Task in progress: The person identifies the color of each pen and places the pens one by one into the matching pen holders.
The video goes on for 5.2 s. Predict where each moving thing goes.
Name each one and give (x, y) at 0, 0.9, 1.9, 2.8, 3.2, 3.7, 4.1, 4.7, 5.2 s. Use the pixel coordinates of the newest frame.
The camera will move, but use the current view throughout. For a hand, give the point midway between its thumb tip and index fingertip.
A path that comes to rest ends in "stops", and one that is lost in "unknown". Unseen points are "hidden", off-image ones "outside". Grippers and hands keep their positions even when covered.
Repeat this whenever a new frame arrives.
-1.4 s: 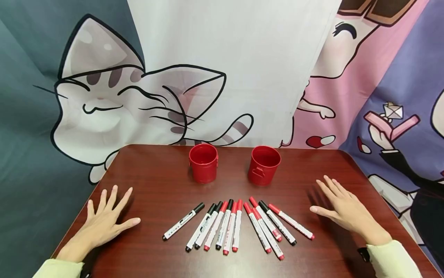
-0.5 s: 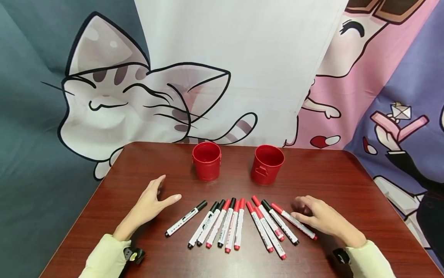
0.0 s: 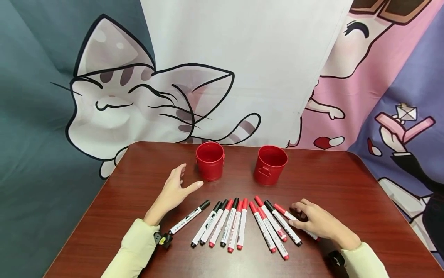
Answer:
white marker with red cap: (293, 220) (293, 218) (295, 218) (278, 188) (255, 159) (232, 139) (220, 134) (212, 144) (209, 154)
left hand: (191, 174) (208, 170) (206, 161) (209, 156) stops
right hand: (290, 218) (293, 222) (293, 220) (277, 189) (253, 159) (230, 140) (218, 134) (211, 143) (207, 153)

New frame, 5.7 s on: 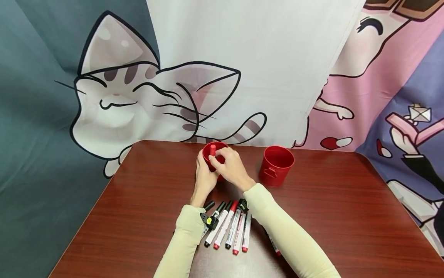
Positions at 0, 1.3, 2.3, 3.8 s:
right hand: (211, 157) (213, 163) (276, 156) (283, 162)

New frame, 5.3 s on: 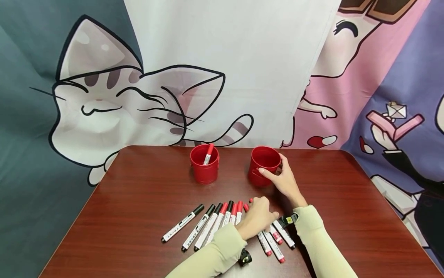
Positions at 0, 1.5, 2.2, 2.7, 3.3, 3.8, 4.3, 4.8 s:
white marker with black cap: (279, 228) (271, 203) (271, 191) (268, 173) (269, 160) (269, 150) (275, 144) (273, 150)
left hand: (274, 219) (274, 201) (276, 191) (272, 173) (273, 159) (273, 149) (277, 145) (275, 149)

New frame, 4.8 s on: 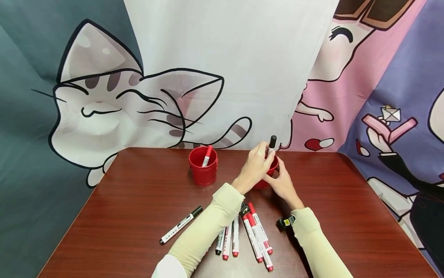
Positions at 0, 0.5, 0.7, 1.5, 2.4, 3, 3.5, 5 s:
white marker with black cap: (271, 152) (269, 159) (270, 162) (270, 165) stops
left hand: (273, 151) (272, 159) (272, 161) (272, 164) (270, 166) (264, 164) (257, 169) (199, 159)

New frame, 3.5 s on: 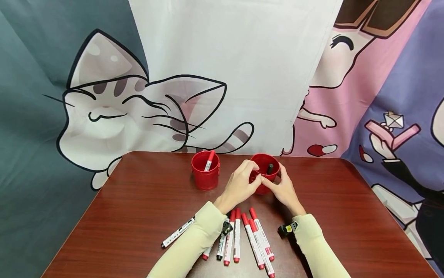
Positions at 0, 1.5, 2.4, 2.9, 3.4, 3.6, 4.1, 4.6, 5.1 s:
white marker with red cap: (262, 234) (262, 234) (262, 234) (262, 234) (262, 234) (262, 234) (265, 236) (264, 229) (259, 208)
left hand: (258, 173) (202, 163) (203, 163) stops
right hand: (268, 171) (268, 171) (270, 182) (266, 194) (258, 221) (258, 226) (263, 231) (259, 223) (258, 207)

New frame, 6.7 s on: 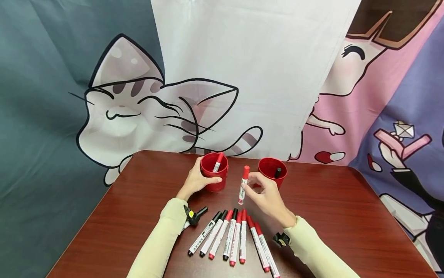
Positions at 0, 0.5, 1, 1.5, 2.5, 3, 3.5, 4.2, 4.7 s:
white marker with red cap: (243, 185) (228, 175) (219, 158) (217, 152) (213, 166) (209, 168) stops
right hand: (243, 185) (228, 173) (218, 155) (215, 149) (212, 166) (212, 168) (226, 176) (250, 216) (264, 235)

